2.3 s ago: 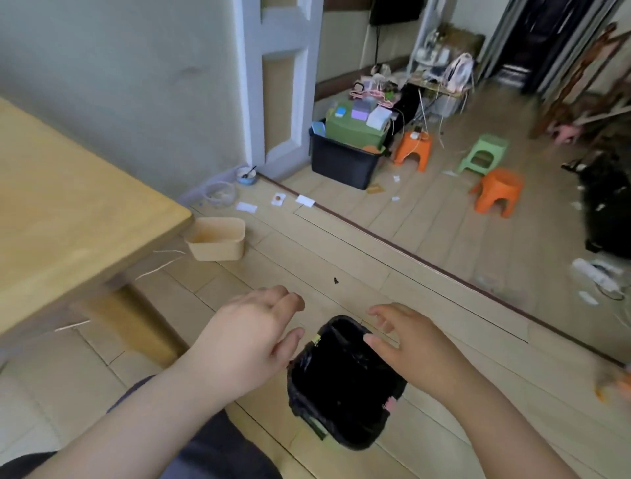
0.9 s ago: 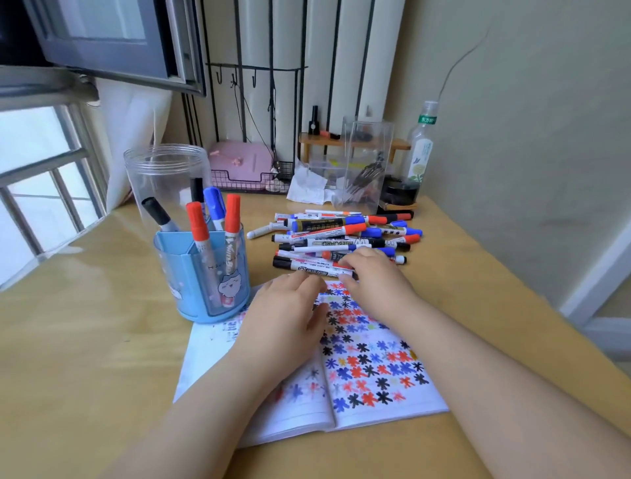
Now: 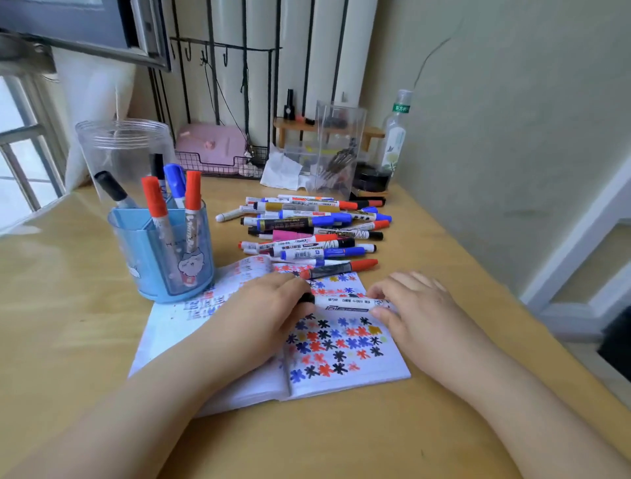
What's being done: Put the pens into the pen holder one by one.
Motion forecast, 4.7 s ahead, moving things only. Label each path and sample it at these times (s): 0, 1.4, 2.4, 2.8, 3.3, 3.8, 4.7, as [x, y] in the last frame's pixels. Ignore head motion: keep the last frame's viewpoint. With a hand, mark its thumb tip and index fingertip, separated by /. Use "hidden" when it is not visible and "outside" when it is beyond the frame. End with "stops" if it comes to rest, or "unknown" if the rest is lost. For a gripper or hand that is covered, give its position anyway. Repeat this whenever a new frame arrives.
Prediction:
white marker with black end and barcode: [347, 303] [421, 298] [425, 324] [424, 327] [440, 316] [425, 322] [447, 309]
black marker cap: [306, 299] [314, 314] [326, 328] [325, 328] [329, 324] [344, 330] [372, 320]
left hand: [315, 303]/[304, 307] [322, 313]/[313, 312] [334, 333]/[329, 329] [333, 333]/[330, 328] [339, 320]/[337, 326] [354, 331]/[355, 333] [386, 331]/[383, 340]
right hand: [365, 303]/[361, 291] [383, 311]/[374, 301] [367, 333]/[398, 345] [369, 337]/[400, 350] [373, 316]/[397, 331] [384, 319]/[394, 333] [474, 288]/[475, 299]

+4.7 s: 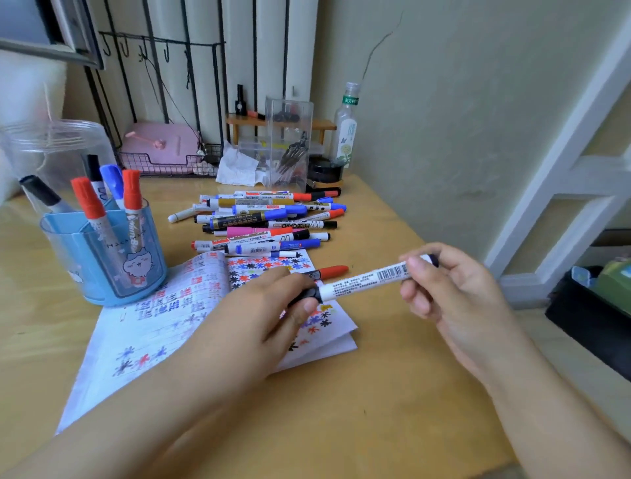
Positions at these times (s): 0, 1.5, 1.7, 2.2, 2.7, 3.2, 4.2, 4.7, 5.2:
red marker with dark barrel: [317, 275] [317, 275] [317, 275] [299, 279] [303, 239] [285, 270] [338, 291] [367, 285] [360, 301]
red marker cap: [334, 272] [334, 272] [334, 272] [328, 273] [285, 278] [264, 281] [274, 302] [280, 317] [280, 318]
left hand: [319, 303]/[319, 313] outside [472, 428]/[466, 397] [270, 294]/[267, 282] [263, 270]/[258, 264] [258, 275]/[259, 283] [274, 310]/[270, 302] [285, 320]/[281, 313] [282, 324]/[282, 313]
right hand: [394, 258]/[399, 269] outside [534, 448]/[506, 403] [325, 271]/[311, 254] [283, 250]/[284, 247] [284, 271]/[296, 280] [320, 275]/[302, 259] [330, 268]/[314, 295] [315, 311]/[338, 320]

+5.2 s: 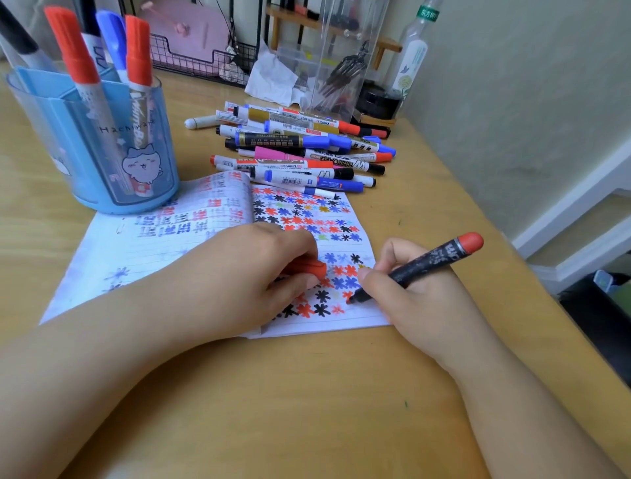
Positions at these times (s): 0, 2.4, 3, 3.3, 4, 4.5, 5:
red marker with dark barrel: [416, 269] [415, 250] outside outside hidden hidden hidden
red marker cap: [309, 269] [347, 259] [567, 385] outside hidden hidden hidden
left hand: [318, 279]/[316, 263] [363, 241]/[349, 252] outside outside outside [540, 405]/[541, 364] [271, 226]/[270, 207]
right hand: [358, 270]/[389, 287] [387, 235]/[394, 260] outside outside outside outside/[609, 390] [338, 215]/[333, 192]

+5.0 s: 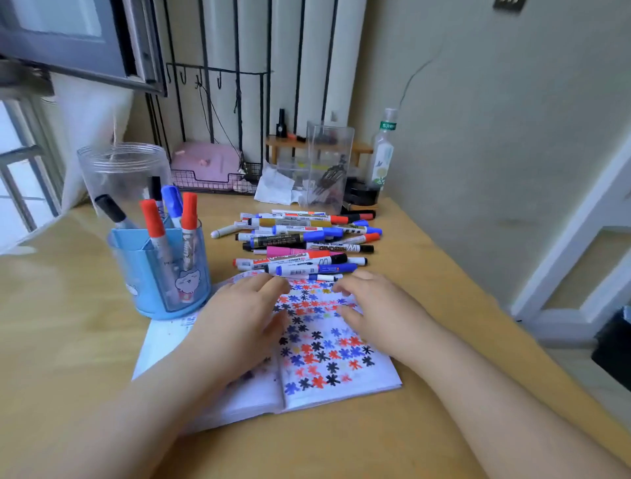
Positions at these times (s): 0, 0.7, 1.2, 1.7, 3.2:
blue and white marker: [314, 269] [300, 247] [324, 290] [334, 329] [410, 324]
blue marker cap: hidden hidden [283, 300] [293, 323] [309, 358]
left hand: [283, 315]/[281, 300] [279, 306]/[276, 296] [288, 297]/[285, 298] [305, 321]/[291, 329] [321, 367]/[322, 354]
right hand: [334, 298]/[328, 279] [297, 257]/[303, 252] [332, 298]/[349, 326] [303, 325]/[307, 330] [382, 335]/[359, 317]

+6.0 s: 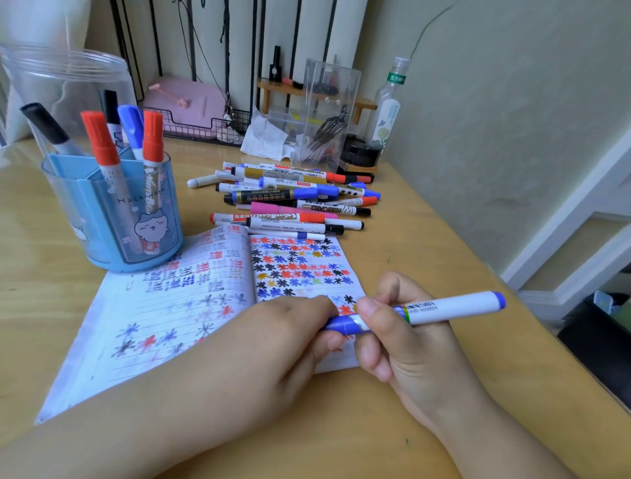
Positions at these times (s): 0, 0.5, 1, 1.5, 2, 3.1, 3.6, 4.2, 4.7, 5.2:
blue and white marker: [419, 312] [490, 367] outside outside hidden hidden hidden hidden hidden hidden
black-capped WHITEBOARD marker: [296, 226] [296, 226] [296, 226] [296, 226] [296, 226] [284, 226] [343, 242] [343, 273] [319, 297] [325, 304]
blue marker cap: hidden [421, 357] outside hidden hidden hidden hidden hidden hidden hidden
glossy black marker cap: [334, 230] [334, 230] [334, 230] [334, 230] [334, 230] hidden [297, 274] [288, 275] [289, 285] [301, 298]
right hand: [364, 309]/[385, 324] [585, 404]/[568, 384] outside outside outside [303, 228]/[305, 217] [313, 255]/[314, 254] [301, 284]/[296, 278] [294, 293]/[292, 297] [299, 296]/[305, 328]

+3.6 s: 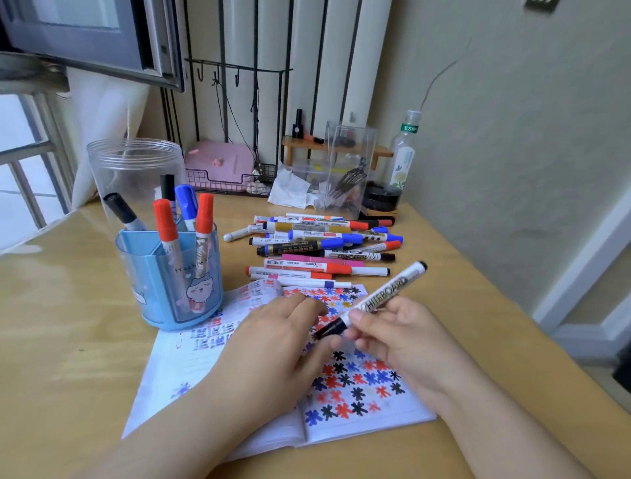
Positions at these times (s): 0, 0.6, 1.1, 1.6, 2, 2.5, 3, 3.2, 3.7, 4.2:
black-capped WHITEBOARD marker: [375, 299] [376, 330] [356, 357] [361, 363] [413, 342] [489, 379] [476, 372] [466, 372] stops
glossy black marker cap: [330, 329] [322, 331] [325, 343] [337, 355] [315, 327] [347, 381] [351, 401] stops
left hand: [341, 337]/[327, 320] [327, 337]/[317, 343] [329, 356]/[314, 356] [335, 358]/[315, 361] [326, 340]/[310, 333] [366, 400]/[360, 379] [370, 427]/[372, 398] stops
right hand: [346, 313]/[347, 311] [337, 343]/[330, 334] [332, 354]/[328, 354] [336, 355]/[344, 389] [387, 306]/[361, 295] [421, 379]/[412, 373] [398, 372]/[425, 393] [396, 372]/[430, 396] stops

